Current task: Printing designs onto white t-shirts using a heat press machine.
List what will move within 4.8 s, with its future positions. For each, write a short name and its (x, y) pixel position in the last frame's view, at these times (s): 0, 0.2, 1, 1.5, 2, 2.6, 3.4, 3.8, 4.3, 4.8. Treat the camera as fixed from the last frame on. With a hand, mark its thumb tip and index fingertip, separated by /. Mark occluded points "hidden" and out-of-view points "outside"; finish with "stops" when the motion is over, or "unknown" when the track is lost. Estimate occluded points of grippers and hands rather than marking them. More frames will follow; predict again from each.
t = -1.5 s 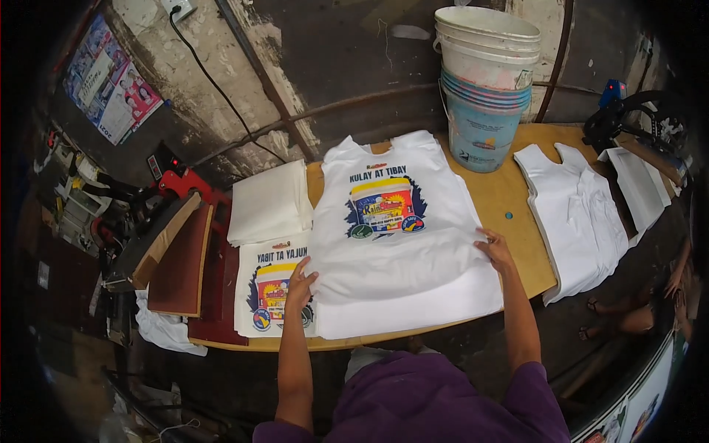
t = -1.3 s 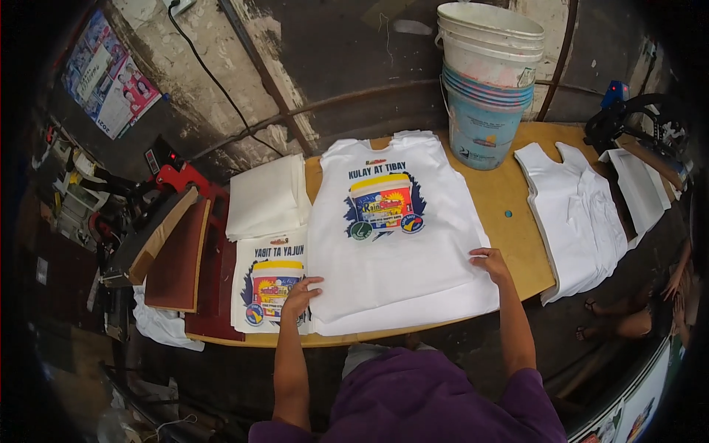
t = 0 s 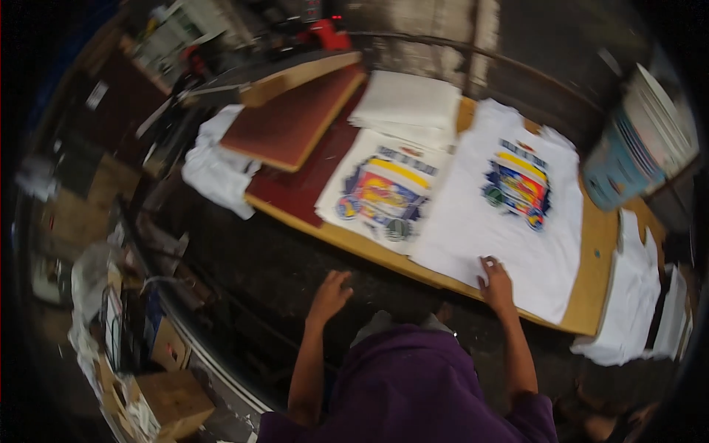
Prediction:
plain white t-shirt: (216, 175) (216, 175) (216, 175) (216, 175) (220, 176) (195, 172) (167, 159) (170, 154) (164, 191) (208, 211)
left hand: (350, 291)/(348, 273) (325, 322)/(323, 308) (241, 298)/(239, 288) (221, 227)/(222, 219) (203, 156)/(203, 153) (189, 174)/(195, 173) (161, 152)/(161, 149) (169, 144)/(169, 139) (170, 187)/(171, 186) (197, 196)/(200, 192)
right hand: (478, 282)/(481, 260) (386, 287)/(375, 269) (90, 294)/(83, 283) (153, 210)/(149, 204) (257, 175)/(260, 173) (190, 158)/(192, 156) (179, 147)/(178, 141) (175, 151)/(174, 145) (164, 180)/(172, 184) (223, 215)/(225, 213)

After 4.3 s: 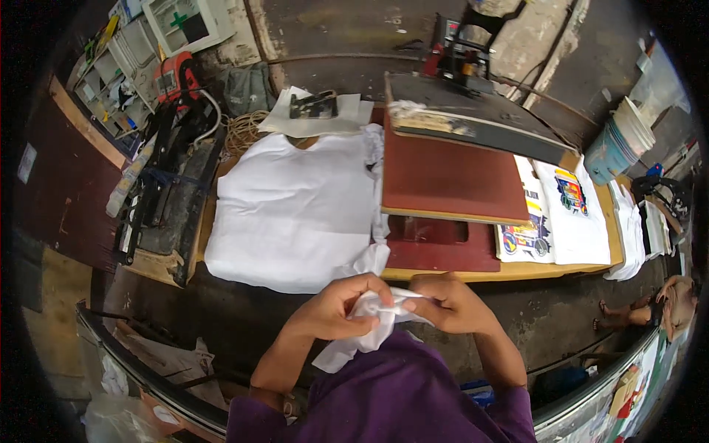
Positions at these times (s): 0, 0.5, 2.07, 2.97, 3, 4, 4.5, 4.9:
plain white t-shirt: (371, 323) (474, 308) (475, 301) (449, 213) (443, 212) (434, 215) (441, 204) (439, 206)
left hand: (373, 311)/(380, 308) (382, 301)/(384, 293) (347, 275)/(350, 253) (354, 132)/(344, 109) (359, 127)/(349, 108) (379, 133)/(368, 131) (349, 179)/(351, 177) (353, 183)/(361, 184)
right hand: (405, 304)/(411, 303) (550, 288)/(552, 285) (565, 258)/(564, 251) (555, 162)/(552, 144) (549, 155)/(547, 139) (523, 158)/(523, 155) (513, 189)/(509, 178) (514, 209)/(513, 198)

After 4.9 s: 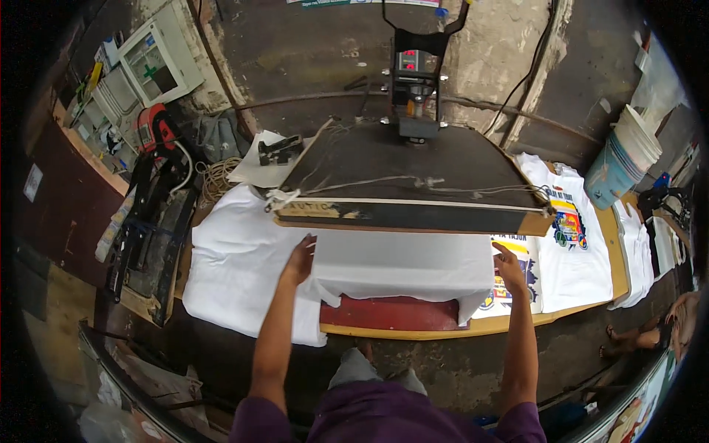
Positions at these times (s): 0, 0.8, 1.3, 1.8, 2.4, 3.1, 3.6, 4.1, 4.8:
plain white t-shirt: (401, 260) (398, 263) (405, 263) (398, 277) (370, 274) (404, 252) stops
printed transfer paper sheet: (512, 282) (512, 282) (512, 282) (512, 282) (512, 282) (512, 282) (525, 281) (554, 344) (498, 424)
left hand: (310, 238)/(321, 237) (291, 235)/(295, 219) (278, 235)/(284, 219) (310, 202)/(308, 188) (314, 233)/(315, 213) (279, 268)/(268, 242) (319, 347)/(319, 336) (482, 344)/(470, 320) (431, 390)/(429, 365)
right hand: (492, 257)/(493, 244) (493, 242)/(486, 227) (500, 253)/(505, 223) (509, 262)/(507, 259) (527, 255)/(527, 252) (500, 282)/(508, 258) (509, 316)/(509, 312) (534, 366)/(541, 354) (486, 410)/(501, 399)

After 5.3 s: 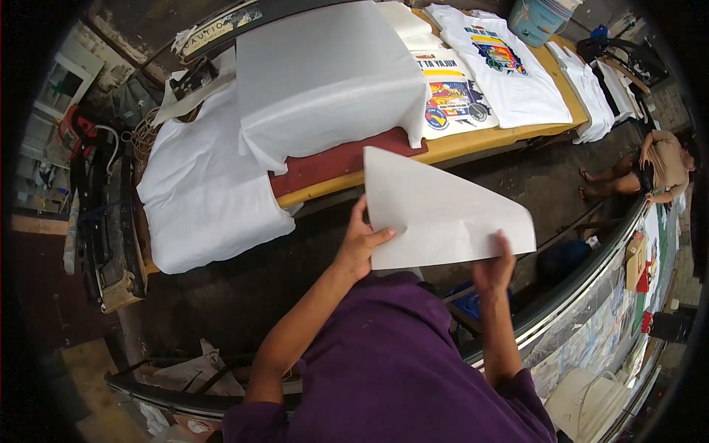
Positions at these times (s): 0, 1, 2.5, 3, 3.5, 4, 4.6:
printed transfer paper sheet: (441, 213) (333, 95) (322, 67) (317, 70) (322, 70) (322, 70) hidden
black heat press lid with handle: (260, 13) (260, 13) (260, 13) (260, 13) (260, 13) (259, 5) (309, 45)
left hand: (395, 231)/(375, 199) (275, 140)/(266, 125) (301, 135)/(290, 105) (302, 136)/(290, 107) (300, 134)/(284, 108) (206, 168)/(192, 161) (166, 59)/(165, 47)
right hand: (497, 230)/(496, 218) (417, 106)/(411, 95) (380, 109)/(384, 79) (382, 109)/(385, 79) (388, 75)/(389, 47) unknown

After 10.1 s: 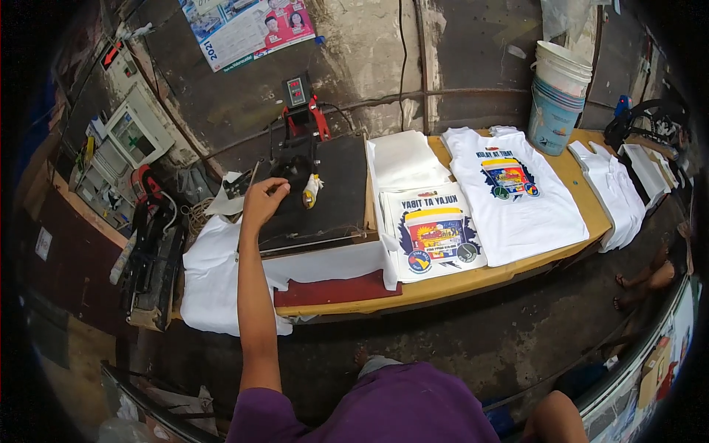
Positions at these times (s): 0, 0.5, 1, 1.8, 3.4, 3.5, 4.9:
left hand: (286, 186)/(284, 183) (285, 186)/(284, 182) (287, 187)/(286, 183) (302, 192)/(297, 198) (197, 417)/(182, 410) (194, 426)/(179, 424) (278, 182)/(277, 187)

